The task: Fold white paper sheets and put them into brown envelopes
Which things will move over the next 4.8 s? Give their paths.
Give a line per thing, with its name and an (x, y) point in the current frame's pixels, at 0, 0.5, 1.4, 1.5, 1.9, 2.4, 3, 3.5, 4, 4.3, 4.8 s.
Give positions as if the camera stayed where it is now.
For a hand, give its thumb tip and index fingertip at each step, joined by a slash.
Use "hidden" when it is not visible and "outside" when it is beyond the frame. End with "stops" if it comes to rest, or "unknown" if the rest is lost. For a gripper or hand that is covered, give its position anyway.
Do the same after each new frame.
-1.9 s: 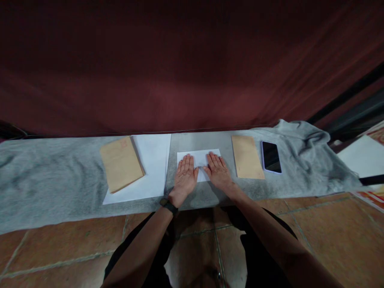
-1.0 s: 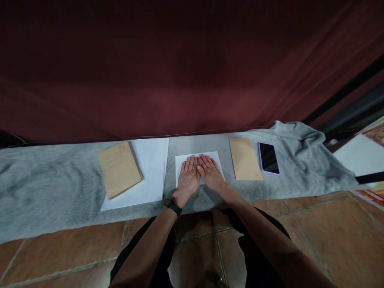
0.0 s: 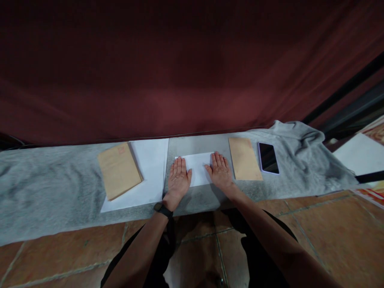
folded white paper sheet: (197, 169) (197, 169) (197, 167) (198, 166) (203, 166) (201, 168) (200, 168) (198, 164) (198, 162) (198, 163) (203, 153)
left hand: (189, 171)/(183, 160) (187, 178)/(178, 167) (198, 182)/(200, 168) (190, 177)/(196, 163) (188, 178)/(198, 165) (188, 184)/(199, 177) (191, 183)/(193, 184) (187, 171)/(188, 167) (187, 170)/(180, 157) (187, 170)/(180, 157) (189, 163)/(184, 154)
right hand: (207, 166)/(213, 155) (215, 167)/(220, 158) (213, 168)/(210, 166) (213, 171)/(208, 167) (207, 178)/(205, 178) unknown

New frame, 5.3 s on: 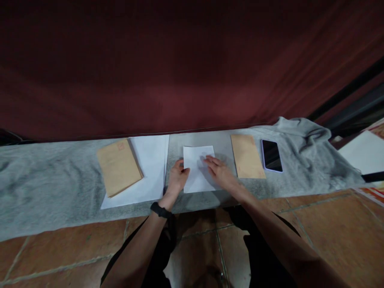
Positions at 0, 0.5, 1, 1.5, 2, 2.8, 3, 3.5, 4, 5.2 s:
left hand: (189, 170)/(186, 162) (189, 170)/(183, 163) (185, 180)/(189, 174) (187, 169)/(188, 169) (184, 166)/(182, 160) (185, 164)/(181, 155) (185, 163)/(182, 155) (185, 163)/(184, 157) (186, 163)/(187, 158) (190, 169)/(182, 158)
right hand: (210, 170)/(203, 161) (217, 186)/(204, 174) (212, 174)/(207, 172) (212, 166)/(211, 164) (211, 163)/(212, 154) (210, 161)/(212, 155) (210, 160)/(212, 154) (194, 175)/(193, 164) (196, 172)/(194, 161) (209, 164)/(211, 153)

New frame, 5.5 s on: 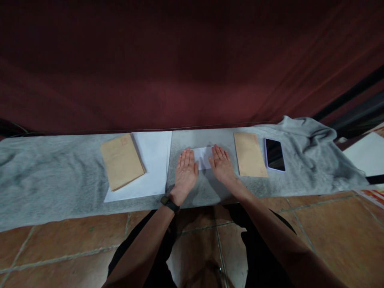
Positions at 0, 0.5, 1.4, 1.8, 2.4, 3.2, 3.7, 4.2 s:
left hand: (196, 164)/(192, 152) (201, 164)/(201, 153) (191, 161)/(183, 151) (202, 174)/(203, 160) (196, 172)/(190, 158) (200, 164)/(200, 152) (196, 161)/(191, 151) (191, 161)/(186, 151)
right hand: (209, 159)/(211, 149) (199, 160)/(199, 152) (210, 158)/(214, 148) (200, 170)/(199, 158) (208, 171)/(211, 157) (199, 161)/(200, 152) (203, 159)/(206, 149) (209, 159)/(213, 148)

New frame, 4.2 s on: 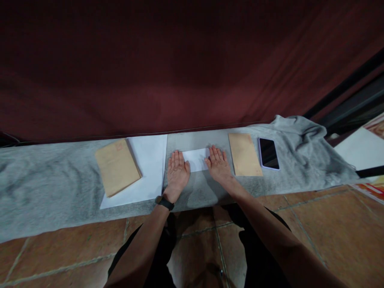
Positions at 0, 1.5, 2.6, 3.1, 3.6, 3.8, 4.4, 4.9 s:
folded white paper sheet: (195, 160) (195, 160) (195, 161) (195, 161) (195, 160) (195, 160) (194, 162) (204, 149)
left hand: (187, 164)/(182, 154) (203, 164)/(200, 154) (191, 163)/(187, 152) (185, 163)/(179, 154) (192, 170)/(188, 158) (187, 167)/(181, 157) (183, 161)/(180, 155) (184, 152)/(190, 153)
right hand: (205, 161)/(208, 149) (208, 168)/(207, 160) (200, 160)/(203, 150) (206, 159)/(211, 148) (199, 171)/(200, 158) (201, 169)/(204, 156) (194, 174)/(202, 157) (208, 154)/(199, 153)

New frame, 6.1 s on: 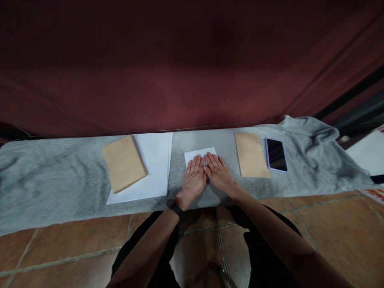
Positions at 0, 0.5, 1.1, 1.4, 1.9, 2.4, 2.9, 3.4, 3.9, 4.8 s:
left hand: (203, 172)/(204, 159) (198, 168)/(191, 156) (217, 166)/(212, 155) (215, 164)/(208, 153) (204, 162)/(196, 152) (204, 167)/(203, 155) (198, 165)/(195, 154) (196, 164)/(186, 153) (211, 175)/(210, 160) (197, 168)/(189, 157)
right hand: (206, 169)/(204, 158) (210, 166)/(213, 154) (216, 166)/(214, 154) (215, 165)/(214, 154) (211, 159)/(212, 149) (202, 161)/(201, 153) (201, 162)/(203, 152) (207, 161)/(212, 149) (208, 165)/(209, 152) (213, 166)/(218, 155)

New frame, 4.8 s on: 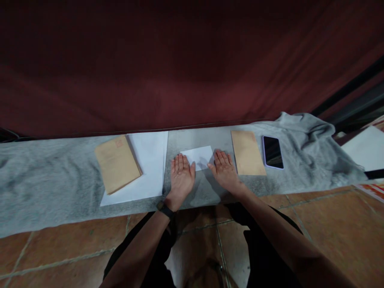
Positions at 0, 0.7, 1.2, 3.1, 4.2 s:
folded white paper sheet: (197, 158) (196, 158) (197, 159) (194, 149) (198, 162)
left hand: (193, 167)/(185, 156) (199, 163)/(198, 152) (194, 162)/(187, 151) (202, 161)/(201, 149) (209, 169)/(204, 156)
right hand: (209, 165)/(214, 153) (199, 158)/(201, 150) (205, 158)/(210, 147) (192, 170)/(189, 158) (212, 161)/(211, 163)

